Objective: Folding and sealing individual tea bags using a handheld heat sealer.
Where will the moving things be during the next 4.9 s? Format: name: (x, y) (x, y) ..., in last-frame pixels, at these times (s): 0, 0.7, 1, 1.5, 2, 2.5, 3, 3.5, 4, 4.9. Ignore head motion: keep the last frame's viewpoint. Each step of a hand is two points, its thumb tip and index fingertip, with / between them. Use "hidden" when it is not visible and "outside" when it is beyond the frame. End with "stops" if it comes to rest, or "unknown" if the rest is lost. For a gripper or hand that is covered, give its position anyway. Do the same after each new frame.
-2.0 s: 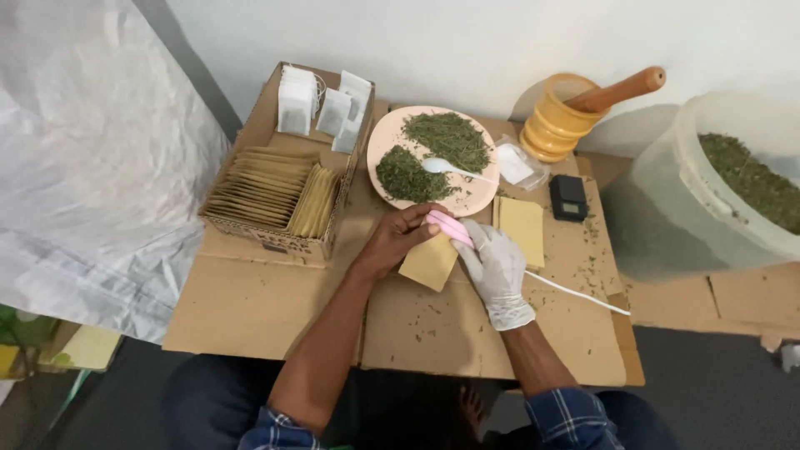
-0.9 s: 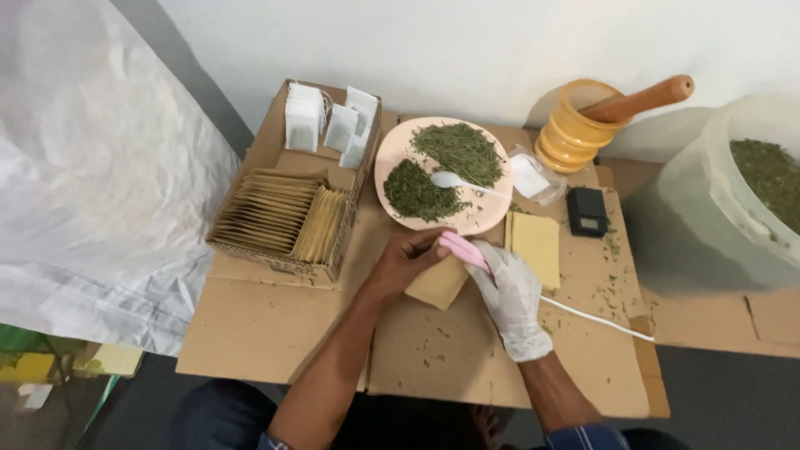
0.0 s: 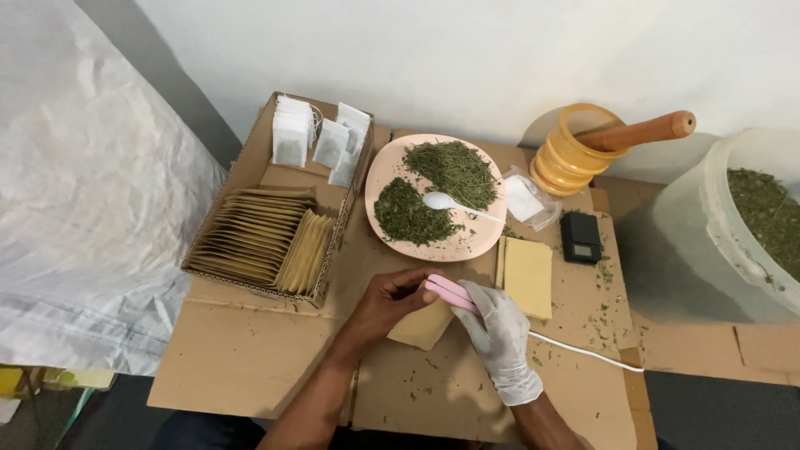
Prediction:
pink handheld heat sealer: (459, 297) (461, 295) (459, 293) (461, 292) (462, 288) (466, 285) (468, 285) (464, 279) (465, 277) (468, 272)
brown paper sachet: (422, 324) (425, 325) (426, 323) (425, 324) (428, 315) (441, 305) (440, 302) (436, 294) stops
left hand: (435, 296)/(444, 273) (441, 295)/(443, 268) (438, 291)/(443, 263) (438, 284)/(444, 261) (433, 300)/(435, 263) (450, 294)/(449, 301) (444, 291)/(448, 296) (430, 281)/(437, 285) (420, 269)/(426, 283) (425, 264)/(427, 291)
right hand: (457, 304)/(466, 282) (456, 307)/(466, 282) (455, 306)/(463, 279) (456, 304)/(465, 279) (456, 300)/(466, 276) (466, 294)/(472, 272) (467, 292)/(466, 271) (472, 286)/(463, 275) (473, 282)/(461, 286) (469, 279)/(469, 266)

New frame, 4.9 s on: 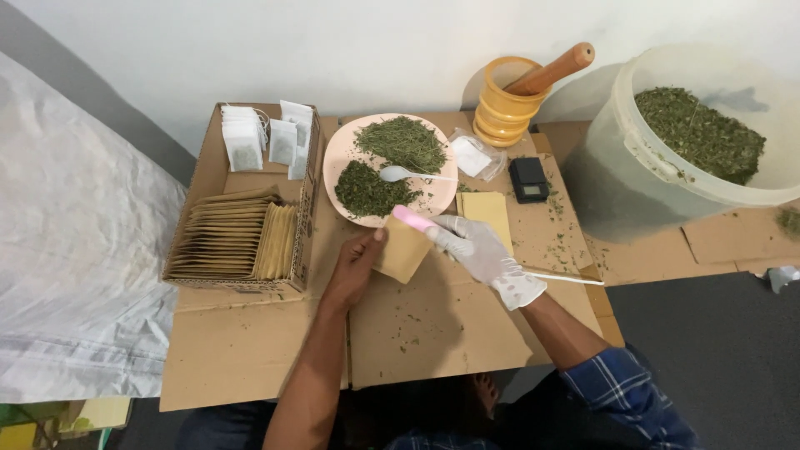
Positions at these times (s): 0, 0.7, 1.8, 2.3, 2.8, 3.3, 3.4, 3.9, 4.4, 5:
pink handheld heat sealer: (422, 224) (419, 221) (438, 233) (515, 221) (569, 240) (562, 242) (558, 240) (556, 262) stops
brown paper sachet: (402, 250) (403, 252) (406, 253) (406, 246) (405, 246) (404, 245) (404, 245) (399, 235) (399, 222) (414, 234)
left hand: (383, 225)/(391, 249) (381, 231)/(391, 248) (391, 232)/(406, 232) (387, 233)/(403, 229) (388, 233)/(403, 230) (383, 228)/(397, 225) (383, 231)/(400, 230) (376, 229)/(391, 223) (374, 228)/(392, 216) (404, 237)/(412, 212)
right hand: (423, 229)/(425, 220) (421, 230)/(425, 213) (428, 239)/(432, 214) (511, 235)/(519, 216) (554, 254)/(570, 237) (543, 257)/(562, 231) (542, 256)/(561, 229) (521, 234)/(521, 231) (428, 227)/(430, 215) (425, 229)/(427, 221)

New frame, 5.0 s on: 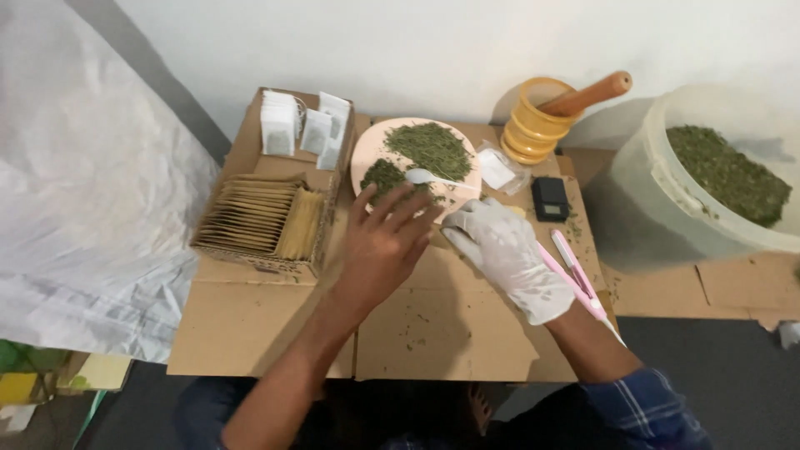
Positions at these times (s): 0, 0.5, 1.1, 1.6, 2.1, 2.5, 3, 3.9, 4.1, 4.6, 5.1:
brown paper sachet: (436, 234) (410, 211) (283, 143) (275, 168) stops
left hand: (426, 234)/(439, 210) (376, 211)/(387, 203) (257, 127)/(258, 122) (256, 161)/(260, 152) (248, 171)/(259, 162) (351, 215)/(360, 222) (434, 286)/(438, 286) (406, 242)/(421, 229) (315, 96)/(327, 82) (337, 135)/(302, 121) (317, 132)/(307, 130)
right hand: (447, 230)/(449, 223) (438, 226)/(437, 207) (477, 275)/(472, 263) (439, 275)/(434, 267) (443, 270)/(437, 264) (472, 262)/(463, 250) (536, 256)/(529, 252) (509, 275)/(509, 283) (508, 272)/(508, 283) (510, 264)/(513, 277) (511, 261)/(512, 277)

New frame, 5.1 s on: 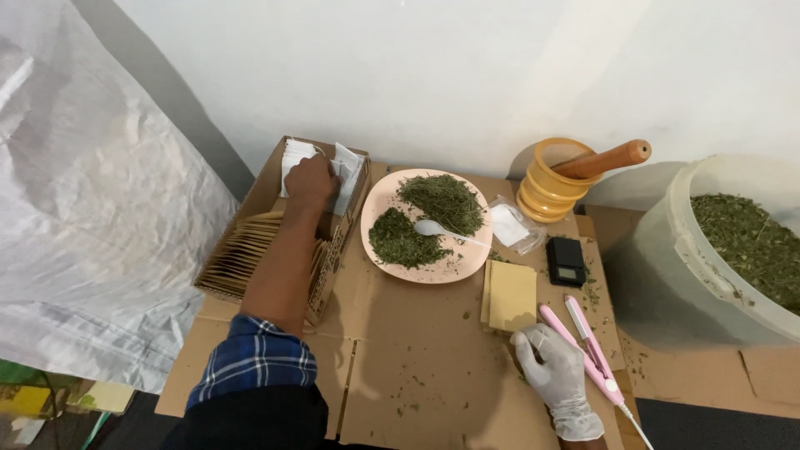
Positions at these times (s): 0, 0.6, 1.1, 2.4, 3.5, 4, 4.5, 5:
pink handheld heat sealer: (586, 352) (586, 352) (586, 352) (586, 352) (594, 344) (618, 371) (545, 362) (517, 350)
white tea bag with string: (334, 169) (372, 166) (462, 313) (470, 369) (469, 333) (475, 337) (494, 339) (496, 342)
left hand: (337, 180)/(327, 177) (358, 162)/(353, 174) (441, 307)/(447, 300) (444, 346)/(458, 347) (445, 319)/(444, 311) (449, 311)/(453, 310) (465, 319)/(467, 313) (463, 323)/(468, 318)
right hand: (519, 332)/(520, 349) (527, 337)/(522, 343) (468, 314)/(467, 290) (471, 358)/(471, 351) (582, 360)/(607, 343) (599, 395)/(622, 344) (537, 390)/(548, 333) (513, 374)/(522, 330)

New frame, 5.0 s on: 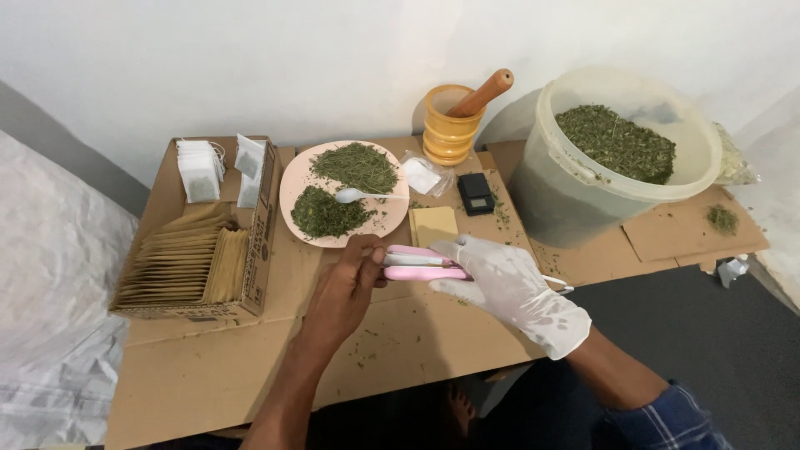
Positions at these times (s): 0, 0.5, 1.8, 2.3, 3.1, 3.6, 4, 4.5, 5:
pink handheld heat sealer: (432, 266) (428, 266) (420, 274) (413, 281) (409, 275) (411, 273) (410, 273) (416, 269) (420, 272)
white tea bag with string: (408, 260) (408, 261) (403, 289) (391, 274) (389, 269) (390, 269) (389, 268) (393, 265) (397, 269)
left hand: (376, 253)/(384, 251) (378, 253)/(384, 252) (368, 254)/(376, 256) (370, 271)/(380, 273) (387, 292)/(385, 264) (385, 290)/(381, 260) (382, 291)/(380, 258) (359, 270)/(366, 240) (366, 270)/(373, 260)
right hand: (434, 287)/(435, 250) (427, 283)/(436, 259) (422, 287)/(432, 269) (420, 296)/(410, 266) (415, 289)/(405, 259) (419, 286)/(414, 257) (416, 287)/(420, 264) (427, 282)/(432, 270) (430, 285)/(429, 268)

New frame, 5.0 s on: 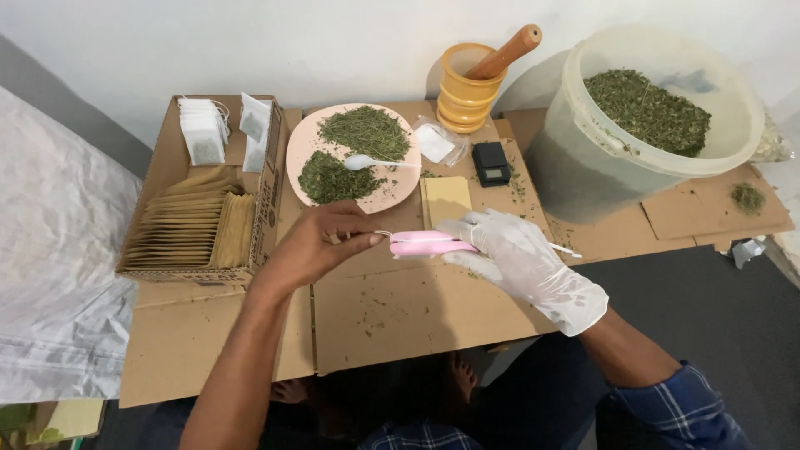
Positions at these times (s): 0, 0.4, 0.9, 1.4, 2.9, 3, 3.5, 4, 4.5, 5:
pink handheld heat sealer: (436, 244) (434, 244) (430, 246) (432, 244) (431, 238) (431, 237) (438, 226) stops
white tea bag with string: (411, 240) (408, 255) (401, 256) (403, 257) (414, 261) (414, 261) (413, 245) (417, 252) stops
left hand: (380, 241)/(387, 230) (366, 219)/(377, 216) (362, 222)/(365, 236) (356, 210)/(388, 188) (407, 250)/(415, 255) (411, 248)/(411, 265) (398, 244)/(386, 236) (403, 250)/(372, 201) (401, 249)/(348, 192) (409, 258)/(374, 202)
right hand: (445, 258)/(445, 240) (437, 259)/(439, 239) (425, 261)/(418, 231) (415, 259)/(411, 221) (439, 253)/(433, 227) (439, 253)/(435, 223) (441, 242)/(442, 210) (439, 244)/(440, 210) stops

